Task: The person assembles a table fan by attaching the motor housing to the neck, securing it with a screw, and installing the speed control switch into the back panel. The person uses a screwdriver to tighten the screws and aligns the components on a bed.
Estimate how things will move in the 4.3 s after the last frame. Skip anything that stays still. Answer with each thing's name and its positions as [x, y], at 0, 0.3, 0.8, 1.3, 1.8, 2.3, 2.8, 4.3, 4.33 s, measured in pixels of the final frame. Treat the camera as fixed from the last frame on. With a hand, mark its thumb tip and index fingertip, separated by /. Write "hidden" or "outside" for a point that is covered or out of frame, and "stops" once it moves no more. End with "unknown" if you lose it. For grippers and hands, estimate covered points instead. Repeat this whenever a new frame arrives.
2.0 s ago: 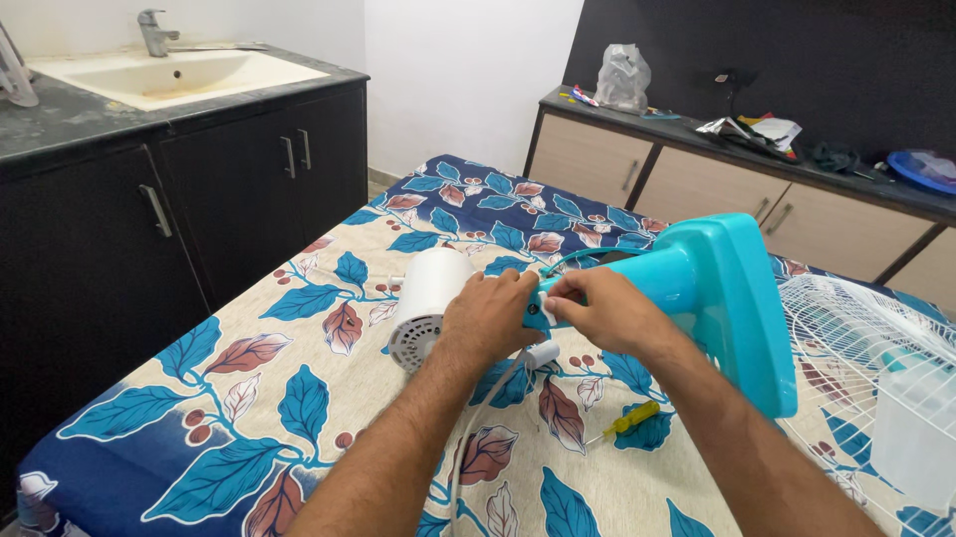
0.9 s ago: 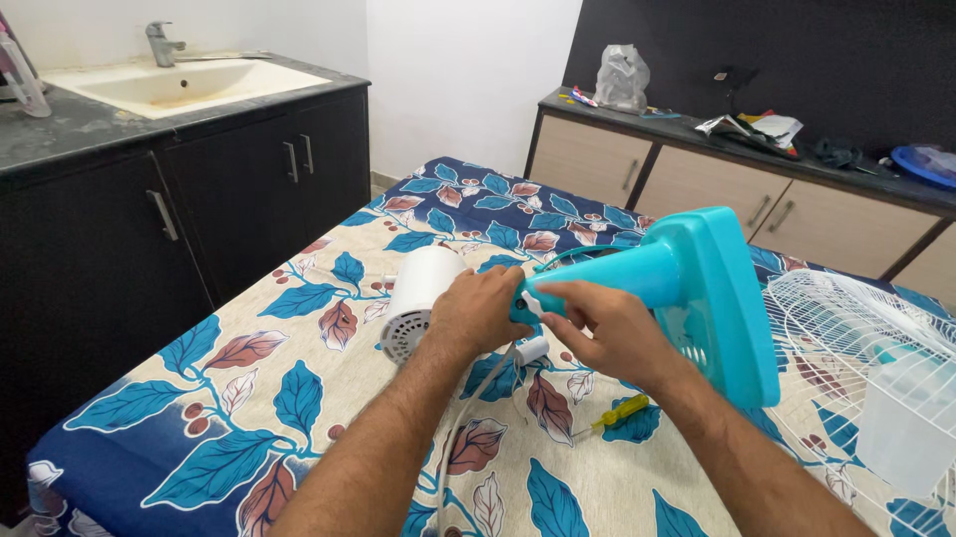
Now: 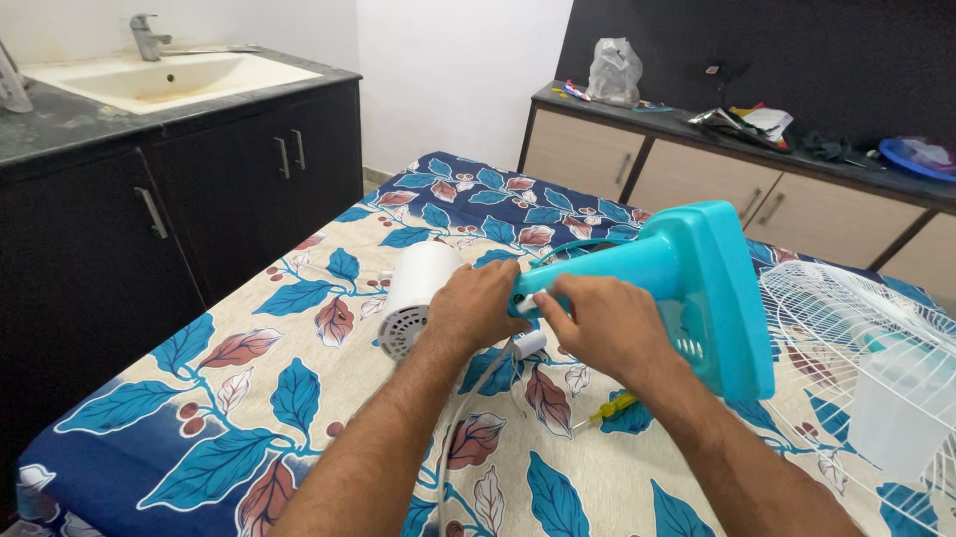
right hand: [541, 303]/[560, 316] [549, 319]/[573, 340] [537, 325]/[532, 287] [536, 320]/[557, 335] [545, 318]/[547, 274] [546, 316]/[564, 330] [544, 313]/[565, 330] [542, 317]/[563, 342] [544, 316]/[564, 339]

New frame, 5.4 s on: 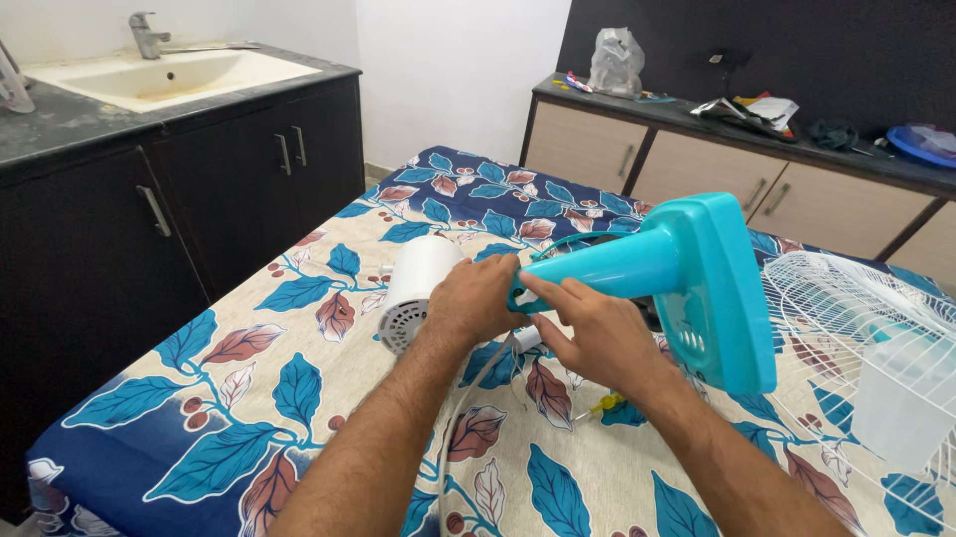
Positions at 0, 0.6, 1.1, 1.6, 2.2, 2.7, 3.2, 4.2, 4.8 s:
right hand: [537, 323]/[530, 283] [539, 315]/[539, 282] [535, 322]/[527, 287] [521, 305]/[527, 281] [538, 322]/[558, 329] [524, 319]/[536, 310] [523, 277]/[548, 297] [520, 323]/[527, 288] [524, 330]/[519, 303]

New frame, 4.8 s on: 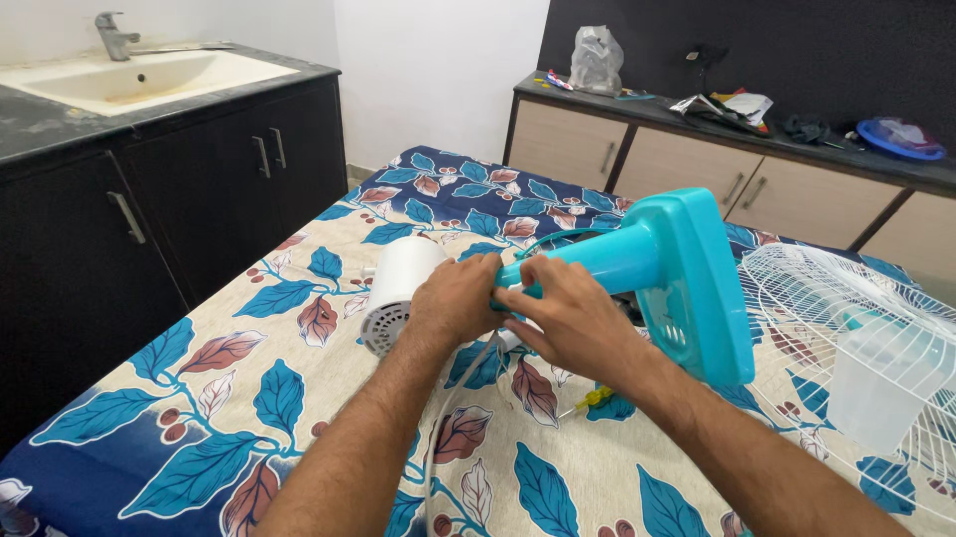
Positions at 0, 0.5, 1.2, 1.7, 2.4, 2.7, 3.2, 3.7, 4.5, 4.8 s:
teal fan base with neck: [659, 267] [663, 266] [662, 266] [662, 267] [647, 260] [646, 264] [640, 259] [606, 287] [636, 312] [612, 312]
white fan motor housing: [400, 294] [403, 293] [404, 293] [403, 295] [399, 289] [420, 298] [417, 285] [425, 232] [496, 238] [489, 221]
white wing knob: [517, 286] [512, 291] [514, 292] [517, 281] [523, 229] stops
left hand: [509, 324]/[493, 280] [514, 316]/[493, 277] [507, 317]/[493, 276] [514, 327]/[493, 280] [511, 329]/[489, 265] [444, 357]/[430, 270] [410, 319]/[416, 254] [403, 256]/[405, 212] [629, 378]/[612, 291] [574, 360]/[574, 281]
right hand: [510, 329]/[505, 301] [510, 291]/[529, 293] [501, 332]/[511, 313] [518, 314]/[504, 291] [677, 297]/[717, 259] [674, 295]/[708, 274] [665, 284]/[703, 273] [632, 274]/[669, 247] [681, 281]/[685, 272] [655, 304]/[659, 271]

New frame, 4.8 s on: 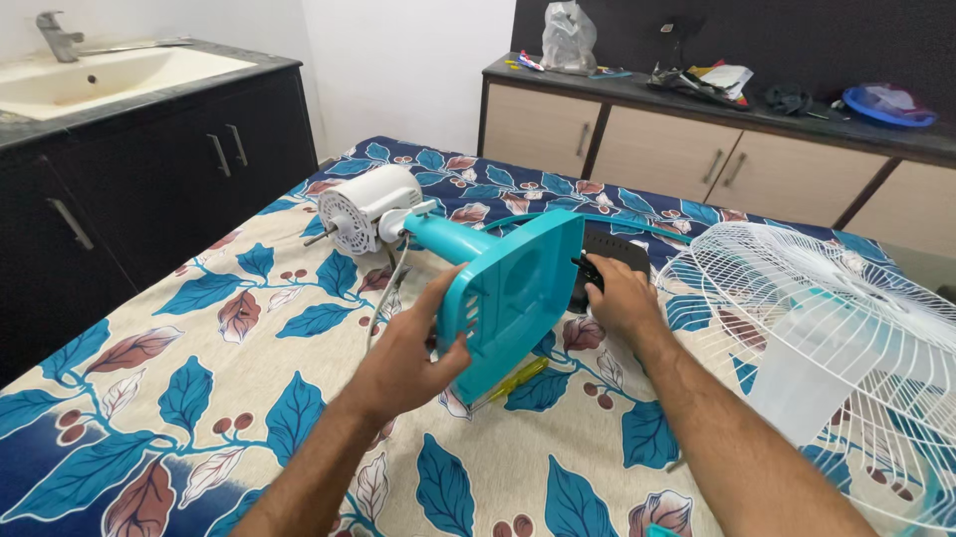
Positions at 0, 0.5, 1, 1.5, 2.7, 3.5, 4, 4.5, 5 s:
teal fan base with neck: [502, 295] [484, 300] [480, 306] stops
black speed switch: [589, 272] [637, 209] [458, 333] [455, 334] [448, 325] stops
left hand: [464, 345]/[464, 267] [439, 344]/[430, 294] [432, 340]/[429, 320] [428, 339]/[424, 321] [445, 342]/[424, 319] [446, 342]/[429, 321] [449, 348]/[426, 322] [446, 340]/[427, 324] [448, 339]/[425, 326]
right hand: [588, 288]/[591, 255] [642, 233]/[646, 225] [468, 354]/[465, 345] [457, 358]/[462, 351] [461, 343]/[456, 344] [464, 349]/[460, 350] [461, 350]/[457, 353] [458, 349]/[456, 357] [459, 352]/[456, 361]

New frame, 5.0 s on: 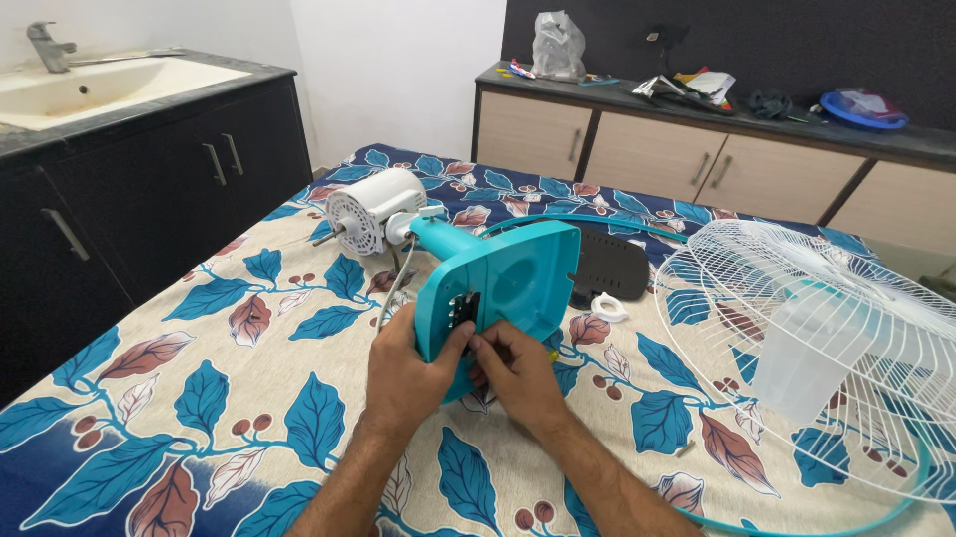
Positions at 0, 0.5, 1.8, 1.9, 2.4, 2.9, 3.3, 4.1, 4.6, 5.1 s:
teal fan base with neck: [494, 292] [493, 292] [494, 293] [493, 293] [488, 290] [473, 284] [457, 284] [433, 264] [440, 263] [451, 273]
white fan motor housing: [375, 212] [374, 210] [379, 210] [378, 211] [369, 208] [374, 204] [374, 196] [368, 189] [368, 188] [361, 196]
black speed switch: [463, 315] [461, 315] [462, 316] [462, 318] [456, 312] [442, 301] [419, 301] [393, 289] [401, 287] [416, 295]
left hand: [468, 328]/[444, 317] [467, 329]/[444, 316] [465, 332]/[445, 310] [465, 331]/[445, 309] [460, 324]/[440, 298] [444, 313]/[428, 291] [419, 311]/[406, 292] [391, 295]/[380, 284] [399, 295]/[388, 282] [418, 303]/[405, 284]
right hand: [475, 342]/[472, 352] [477, 346]/[470, 350] [479, 340]/[473, 340] [500, 323]/[495, 319] [638, 348]/[633, 350] [633, 366]/[630, 365] [622, 311]/[632, 298] [529, 323]/[523, 304] [508, 335]/[507, 327] [595, 242]/[593, 238]

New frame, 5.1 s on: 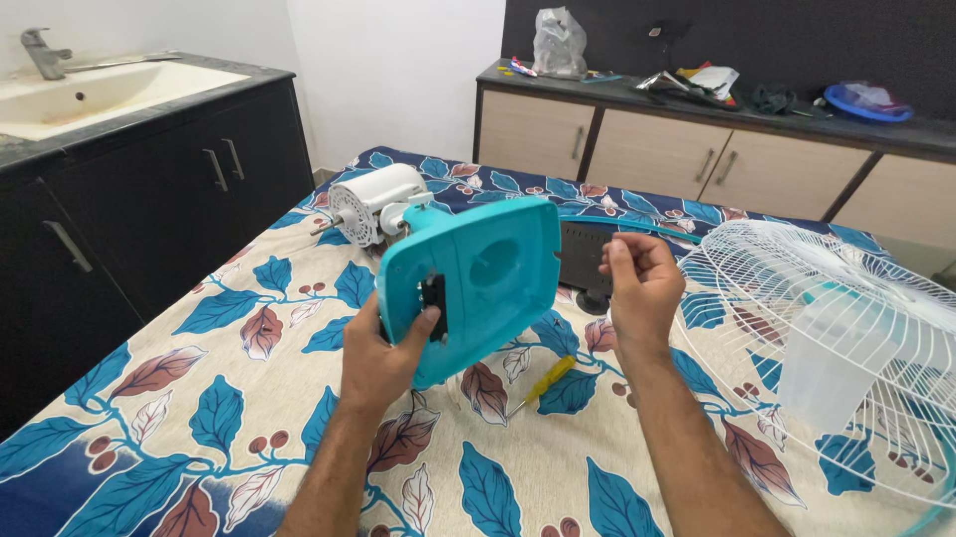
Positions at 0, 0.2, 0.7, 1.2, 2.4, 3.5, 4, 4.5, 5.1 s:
yellow screwdriver: [548, 379] [548, 379] [548, 379] [548, 379] [548, 379] [534, 270] [523, 274] [525, 278] [505, 312]
small metal screw: [612, 240] [502, 264] [455, 292] stops
right hand: [614, 246]/[611, 241] [509, 276]/[510, 265] [463, 296]/[462, 290] [456, 291]/[459, 286] [500, 296]/[521, 299] [535, 281]/[547, 254] [526, 286]/[537, 262] [527, 289]/[537, 266] [517, 296]/[541, 320]

